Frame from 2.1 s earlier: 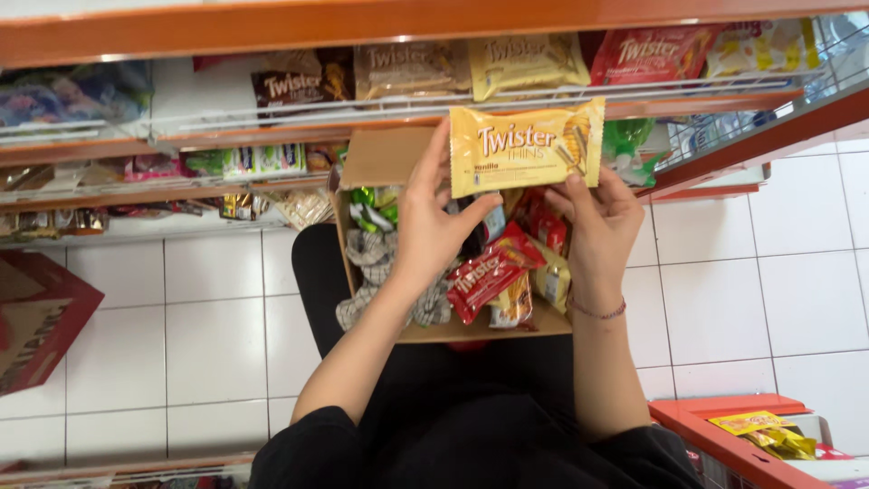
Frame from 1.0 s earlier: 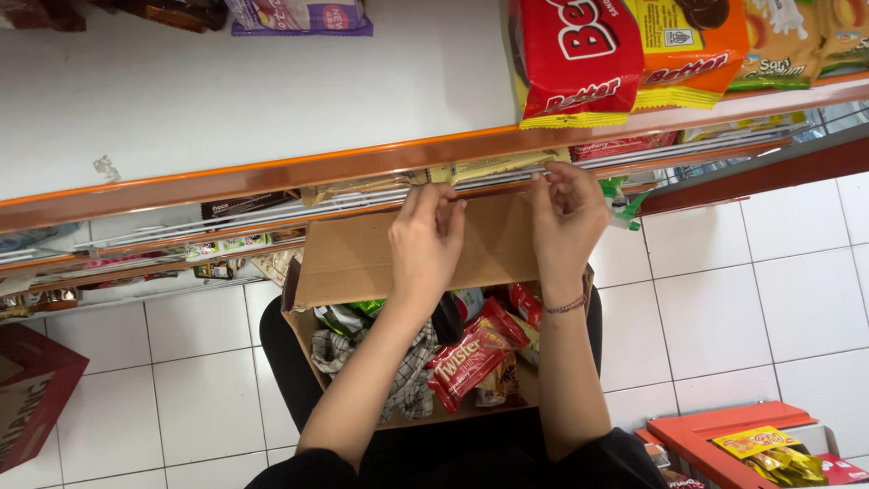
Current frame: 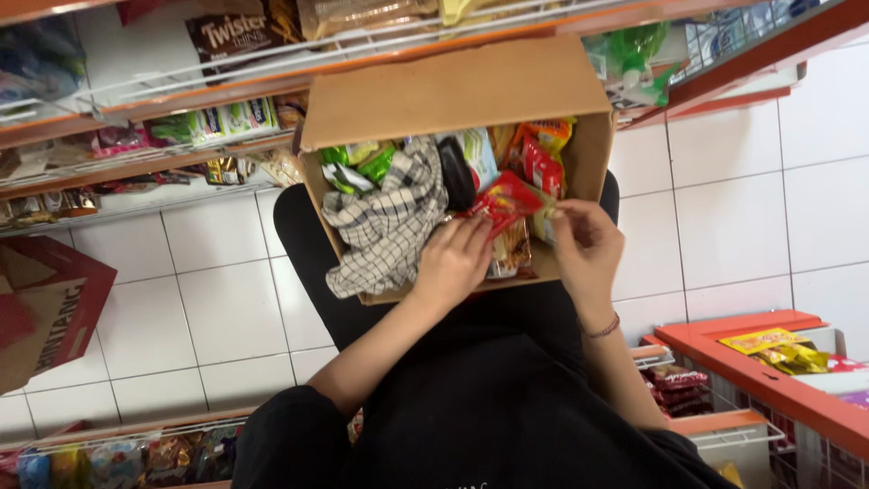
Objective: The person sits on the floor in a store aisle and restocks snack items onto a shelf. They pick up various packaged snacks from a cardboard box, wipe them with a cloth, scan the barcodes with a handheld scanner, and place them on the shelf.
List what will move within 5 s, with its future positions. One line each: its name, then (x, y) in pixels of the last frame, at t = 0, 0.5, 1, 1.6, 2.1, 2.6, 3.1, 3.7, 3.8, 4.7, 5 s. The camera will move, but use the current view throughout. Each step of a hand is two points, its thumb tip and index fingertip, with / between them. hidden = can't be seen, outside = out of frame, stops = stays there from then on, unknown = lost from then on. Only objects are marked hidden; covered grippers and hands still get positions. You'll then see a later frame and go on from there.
red Twister Thins packet: (500, 206) (536, 243) (517, 212) (542, 202) (571, 195) (540, 200) (639, 150) outside outside outside outside
black handheld barcode scanner: (456, 171) (456, 171) (447, 169) (483, 238) (476, 177) hidden hidden (498, 200) stops
left hand: (489, 240)/(488, 217) (459, 245)/(458, 227) (438, 214)/(425, 172) (476, 276)/(460, 224) (474, 214)/(447, 168) (520, 177)/(508, 137) (590, 199)/(586, 103) (619, 52)/outside (618, 49)/outside (622, 63)/outside (627, 52)/outside
right hand: (557, 210)/(556, 205) (532, 237)/(542, 207) (537, 244)/(534, 207) (573, 225)/(571, 194) (569, 232)/(585, 190) (536, 269)/(555, 230) (680, 164)/(719, 128) outside outside outside outside

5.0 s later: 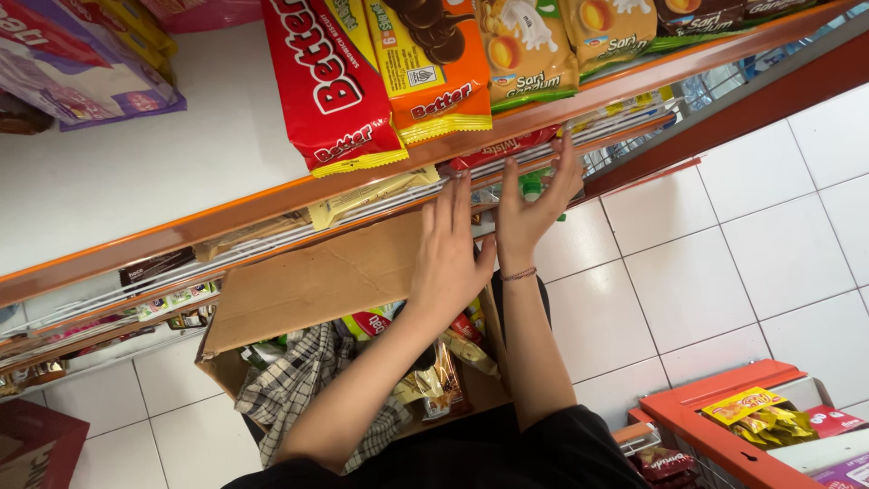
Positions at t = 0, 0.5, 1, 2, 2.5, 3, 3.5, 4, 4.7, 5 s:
red Twister Thins packet: (500, 149) (496, 150) (498, 151) hidden hidden (497, 203) (510, 176) (520, 218) (541, 255) (549, 247)
red Twister Thins packet: (464, 326) (464, 326) (464, 326) (444, 317) (456, 361) (544, 319) (560, 276) (561, 255) hidden hidden
left hand: (488, 241)/(460, 174) (486, 240)/(454, 168) (485, 239)/(450, 164) (445, 349)/(469, 319) (411, 396)/(409, 396) (447, 360)/(444, 332) (485, 237)/(468, 184) (481, 243)/(464, 232) (496, 253)/(485, 234) (505, 246)/(493, 225)
right hand: (508, 162)/(563, 135) (509, 169)/(523, 137) (512, 179)/(529, 137) (508, 343)/(509, 328) (495, 367)/(496, 338) (592, 346)/(591, 322) (608, 294)/(602, 278) (610, 271)/(611, 253) (619, 260)/(602, 236) (600, 262)/(602, 233)

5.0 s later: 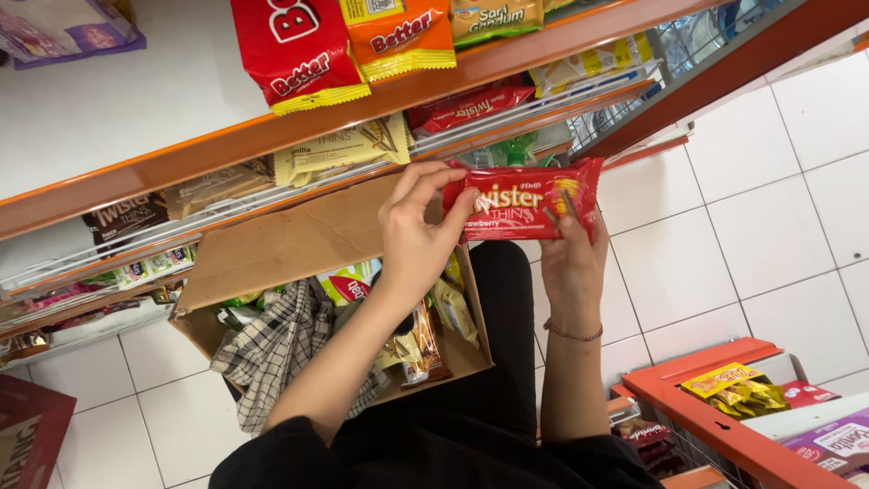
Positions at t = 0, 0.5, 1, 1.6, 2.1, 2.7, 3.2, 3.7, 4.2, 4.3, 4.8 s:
red Twister Thins packet: (521, 201) (494, 118) (483, 105) (476, 105) (469, 124) stops
yellow Twister Thins packet: (455, 311) (455, 311) (455, 311) (455, 311) (455, 311) (468, 312) (445, 320) (470, 288) (472, 286) (460, 282) (456, 286)
black handheld barcode scanner: (380, 331) (380, 331) (380, 331) (380, 331) (380, 331) (380, 331) (380, 331) (386, 313) (369, 364) (405, 402) (390, 370)
checkered cloth: (276, 348) (276, 348) (276, 348) (276, 348) (276, 348) (276, 348) (276, 348) (276, 348) (278, 413) (285, 426) (274, 443)
left hand: (472, 192)/(459, 171) (471, 203)/(475, 169) (472, 196)/(465, 137) (471, 195)/(453, 134) (468, 203)/(469, 173) (448, 321)/(457, 289) (420, 341)/(408, 318) (380, 360)/(357, 315) (388, 411)/(372, 375) (414, 452)/(395, 402) (401, 423)/(379, 367)
right hand: (571, 216)/(575, 189) (546, 126)/(550, 118) (537, 96)/(531, 89) (485, 131)/(496, 111) (494, 146)/(507, 123) (509, 290)/(509, 276) (451, 361)/(455, 326) (491, 341)/(490, 316) (475, 351)/(483, 328) (464, 345)/(473, 326) (454, 356)/(466, 335)

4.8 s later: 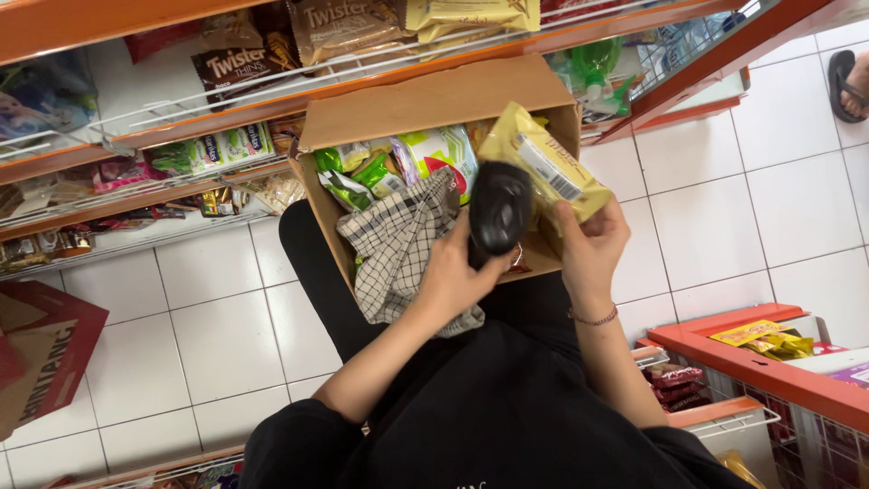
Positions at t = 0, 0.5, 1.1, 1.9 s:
yellow Twister Thins packet: (543, 166) (527, 188) (399, 192) (339, 33)
black handheld barcode scanner: (498, 211) (481, 161) stops
left hand: (510, 253)/(487, 208) (478, 205)/(487, 181) (412, 209)/(399, 184) (308, 76)/(295, 68)
right hand: (560, 201)/(572, 184) (529, 245)/(520, 219) (476, 216)/(486, 162) (401, 59)/(403, 37)

